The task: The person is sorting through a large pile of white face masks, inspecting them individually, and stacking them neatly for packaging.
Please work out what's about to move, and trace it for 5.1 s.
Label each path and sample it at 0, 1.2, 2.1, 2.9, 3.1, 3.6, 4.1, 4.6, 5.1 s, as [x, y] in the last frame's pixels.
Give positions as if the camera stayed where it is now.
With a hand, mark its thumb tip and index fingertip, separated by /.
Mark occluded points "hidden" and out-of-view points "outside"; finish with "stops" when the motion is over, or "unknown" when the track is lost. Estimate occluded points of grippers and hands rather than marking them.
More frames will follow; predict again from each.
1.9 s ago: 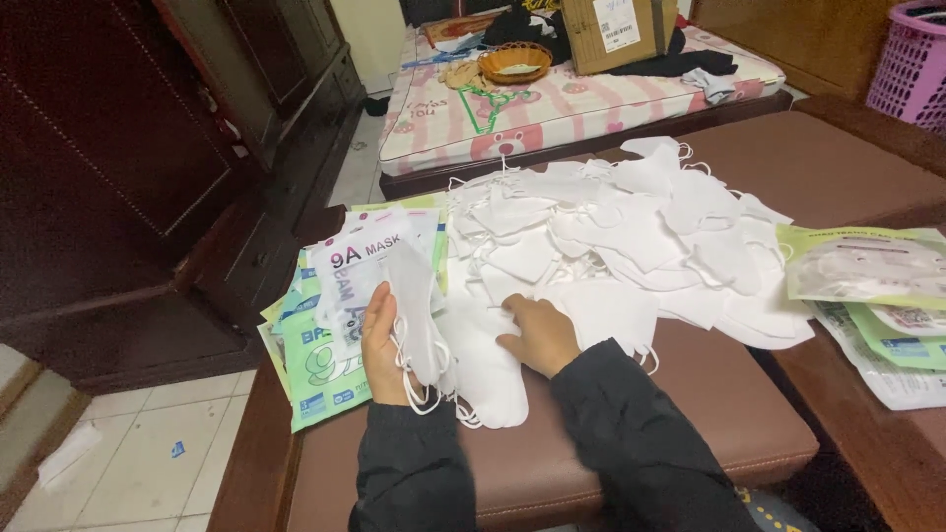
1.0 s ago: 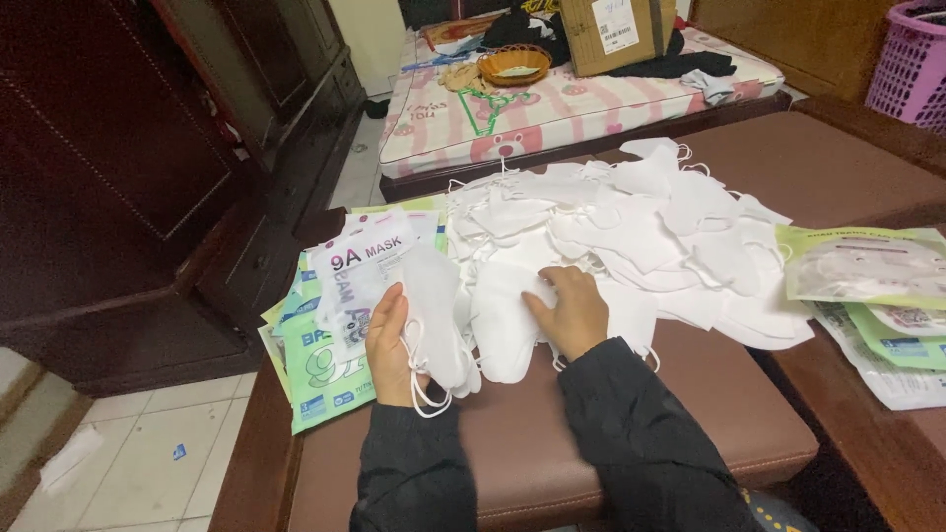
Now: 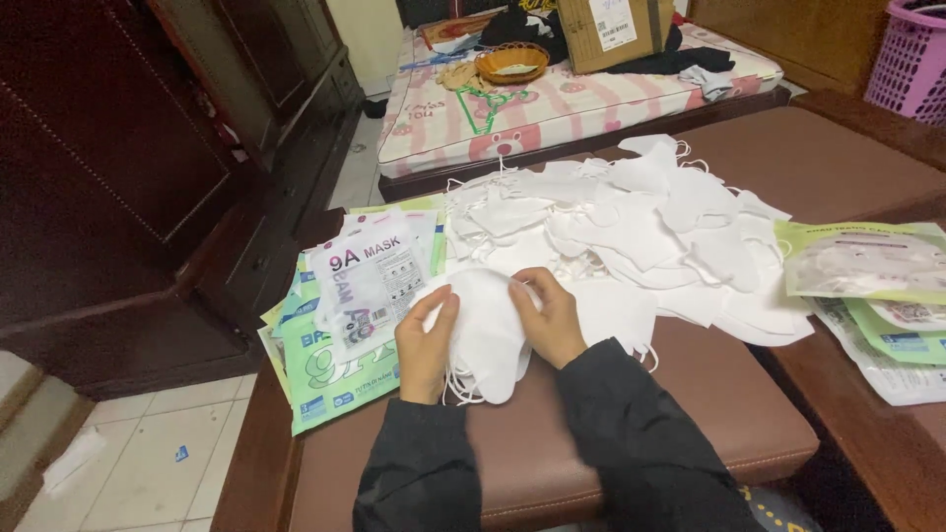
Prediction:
stack of white face masks: [458, 337] [454, 317] [448, 313] [470, 336] [463, 321] [449, 315] [466, 332] [419, 317] [419, 318]
white face mask: [486, 331] [454, 313] [448, 310] hidden hidden hidden hidden hidden hidden
white face mask: hidden [515, 328] [523, 296] [489, 337] [463, 321] [449, 312] hidden hidden hidden
white face mask: hidden hidden hidden hidden [524, 313] [531, 286] [494, 327] [419, 314] [419, 315]
left hand: [453, 296]/[445, 289] [425, 302]/[421, 289] [426, 296]/[420, 285] [458, 306]/[457, 304] [425, 300]/[424, 297] [413, 299]/[405, 291] [438, 294]/[443, 288] [389, 303]/[362, 292] [389, 305]/[382, 293]
right hand: [514, 281]/[512, 277] [532, 306]/[536, 289] [560, 258]/[560, 255] [515, 285]/[517, 280] [526, 289]/[544, 269] [571, 257]/[574, 252] [531, 270]/[531, 270] [528, 288]/[529, 274] [524, 283]/[516, 276]

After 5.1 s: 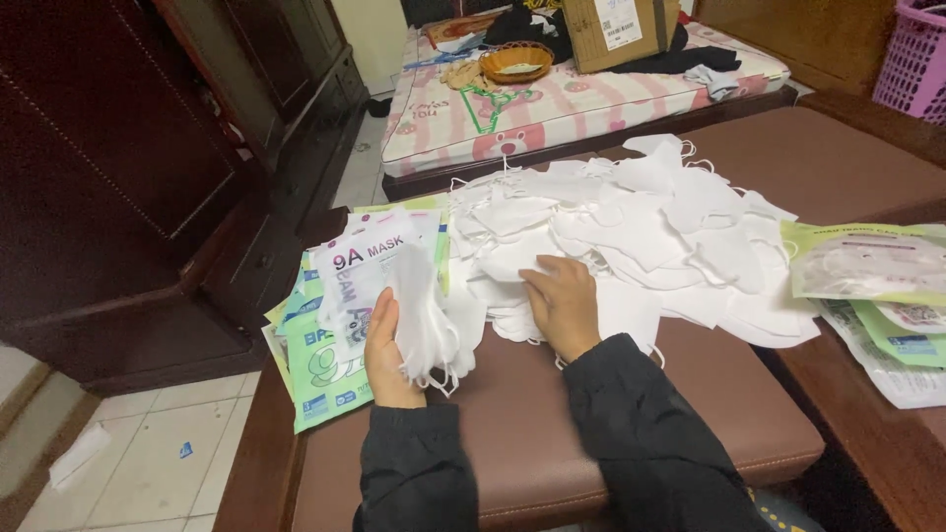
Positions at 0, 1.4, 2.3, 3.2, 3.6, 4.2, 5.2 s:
stack of white face masks: [423, 318] [449, 312] [439, 301] [456, 320] [475, 333] [370, 336] [483, 333]
white face mask: [516, 262] [449, 301] [438, 293] hidden hidden hidden hidden
white face mask: hidden [523, 320] [524, 325] [491, 288] [476, 324] hidden hidden
left hand: [393, 304]/[386, 292] [407, 295]/[411, 295] [402, 300]/[404, 301] [426, 303]/[429, 302] [447, 309]/[447, 308] [360, 312]/[373, 303] [441, 317]/[452, 305]
right hand: [528, 283]/[521, 276] [533, 284]/[537, 272] [545, 301]/[526, 290] [545, 281]/[545, 275] [522, 298]/[522, 290] [476, 340]/[466, 338] [515, 314]/[511, 291]

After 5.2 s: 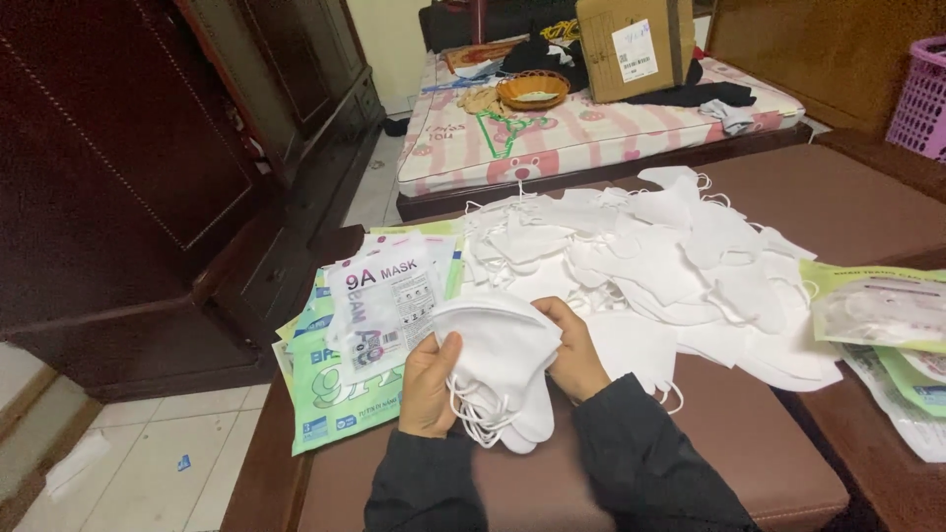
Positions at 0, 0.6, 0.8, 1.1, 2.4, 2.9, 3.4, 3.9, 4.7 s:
white face mask: [636, 347] [636, 347] [636, 347] [619, 351] [503, 337] [484, 345] [505, 351] [507, 351] hidden
white face mask: hidden hidden hidden hidden hidden [591, 346] [591, 346] [588, 347] [582, 322]
left hand: [454, 342]/[465, 330] [447, 328]/[454, 325] [450, 330]/[455, 326] [455, 329]/[455, 328] [463, 331]/[467, 319] [464, 335]/[455, 311] [467, 336]/[469, 320] stops
right hand: [528, 342]/[525, 318] [613, 309]/[619, 295] [638, 354]/[666, 323] [647, 344]/[667, 316] [558, 324]/[557, 319] [602, 321]/[611, 308] [606, 343]/[631, 311] [594, 341]/[604, 306] [627, 293]/[626, 291]

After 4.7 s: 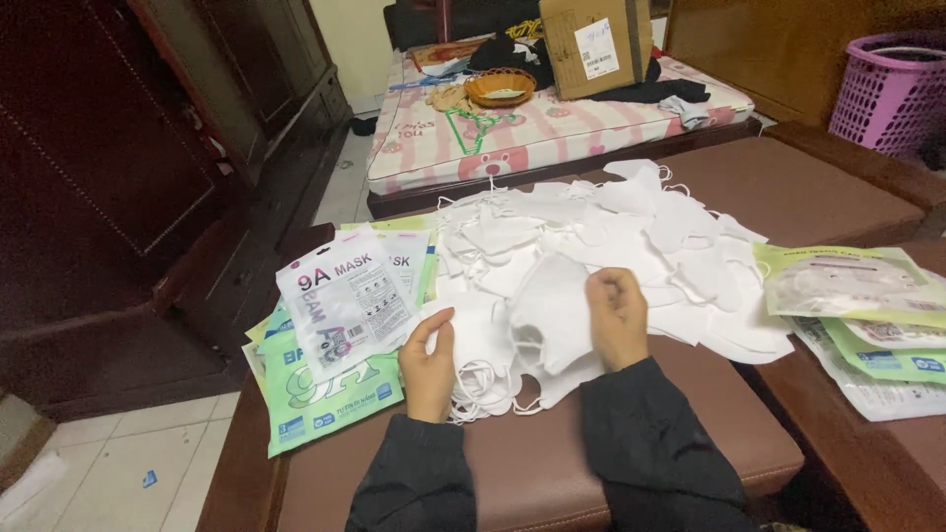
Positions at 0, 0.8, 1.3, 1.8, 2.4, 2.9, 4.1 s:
white face mask: [554, 310] [485, 349] hidden hidden hidden hidden hidden
white face mask: hidden [554, 373] [501, 320] [485, 342] [464, 334] [475, 336] hidden
white face mask: hidden hidden [554, 375] [554, 375] [548, 363] [551, 337] [467, 334]
left hand: [446, 325]/[450, 311] [433, 320]/[448, 321] [416, 318]/[431, 317] [433, 321]/[444, 322] [421, 326]/[420, 312] [438, 317]/[441, 312] [425, 323]/[421, 308]
right hand: [595, 281]/[594, 279] [519, 326]/[531, 318] [553, 303]/[555, 302] [525, 320]/[529, 319] [565, 345]/[573, 325] [564, 304]/[567, 297] [573, 304]/[567, 293]

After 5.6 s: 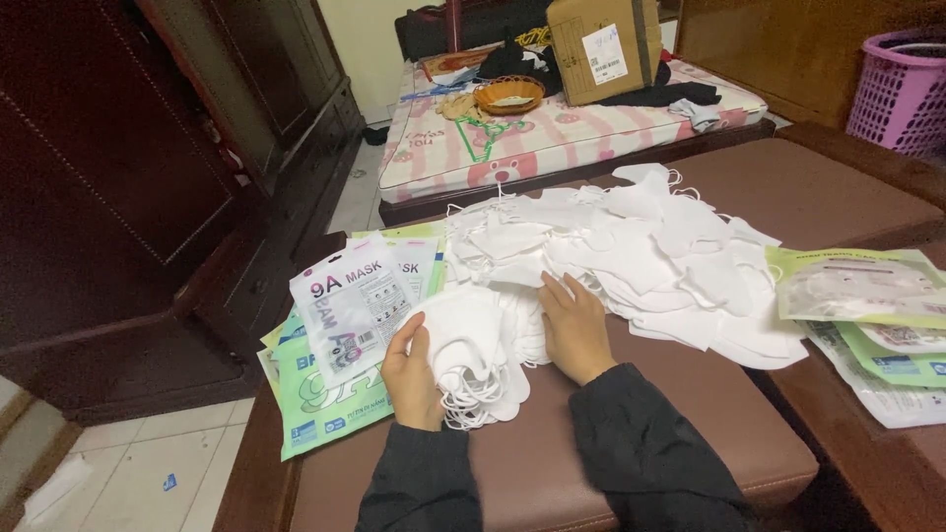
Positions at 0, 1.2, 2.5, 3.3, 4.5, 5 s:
stack of white face masks: [466, 341] [483, 360] [461, 346] [482, 367] [435, 337] [437, 336]
white face mask: [522, 273] [486, 345] [456, 326] hidden hidden hidden
white face mask: hidden hidden [537, 320] [501, 345] [434, 332] [437, 330]
left hand: [419, 330]/[416, 315] [433, 326]/[437, 327] [418, 325]/[415, 323] [446, 326]/[463, 327] [384, 334]/[393, 319] [385, 332]/[394, 318]
right hand: [550, 314]/[538, 295] [530, 323]/[531, 304] [566, 289]/[567, 288] [529, 312]/[530, 314] [498, 353]/[509, 327] [498, 348]/[503, 326]

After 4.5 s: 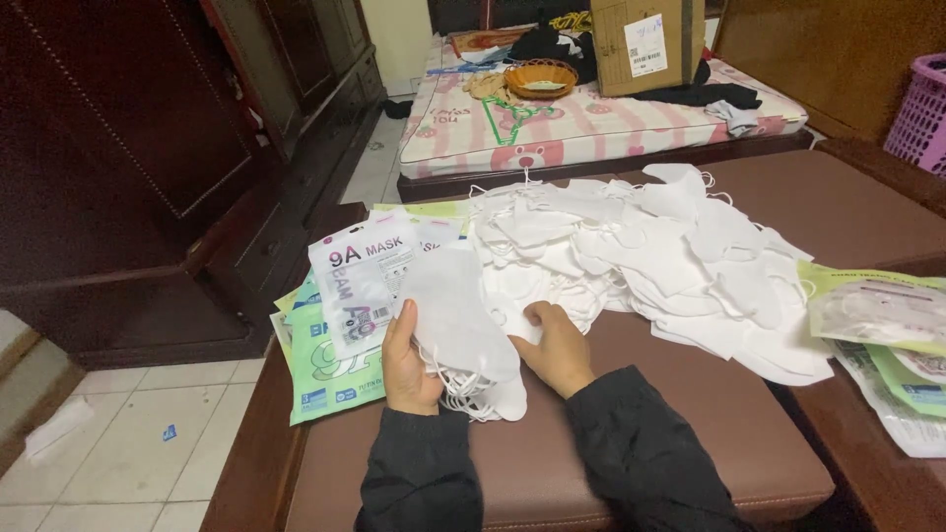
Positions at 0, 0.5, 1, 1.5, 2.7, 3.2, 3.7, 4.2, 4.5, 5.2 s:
stack of white face masks: [455, 319] [458, 318] [463, 315] [464, 312] [451, 315] [459, 311] [479, 324] [431, 306] [444, 305] [480, 334]
white face mask: [513, 307] [514, 310] [522, 338] [575, 285] [451, 309] [459, 307] hidden hidden hidden hidden
white face mask: hidden hidden hidden hidden [517, 331] [574, 284] [484, 315] [431, 301] [444, 299] hidden
white face mask: hidden hidden hidden hidden hidden hidden hidden [499, 354] [504, 349] [545, 294]
left hand: [405, 310]/[415, 297] [406, 308]/[415, 296] [409, 305]/[414, 294] [422, 301]/[416, 300] [410, 300]/[412, 294] [425, 304]/[415, 300] [450, 305]/[436, 301] [391, 304]/[393, 293] [402, 302]/[396, 295] [463, 304]/[431, 291]
right hand: [518, 341]/[530, 316] [518, 336]/[525, 315] [540, 321]/[541, 316] [624, 286]/[620, 282] [527, 338]/[544, 300] [619, 278]/[612, 274] [554, 296]/[548, 293] [508, 344]/[519, 304] [515, 327]/[520, 316] [592, 281]/[589, 281]

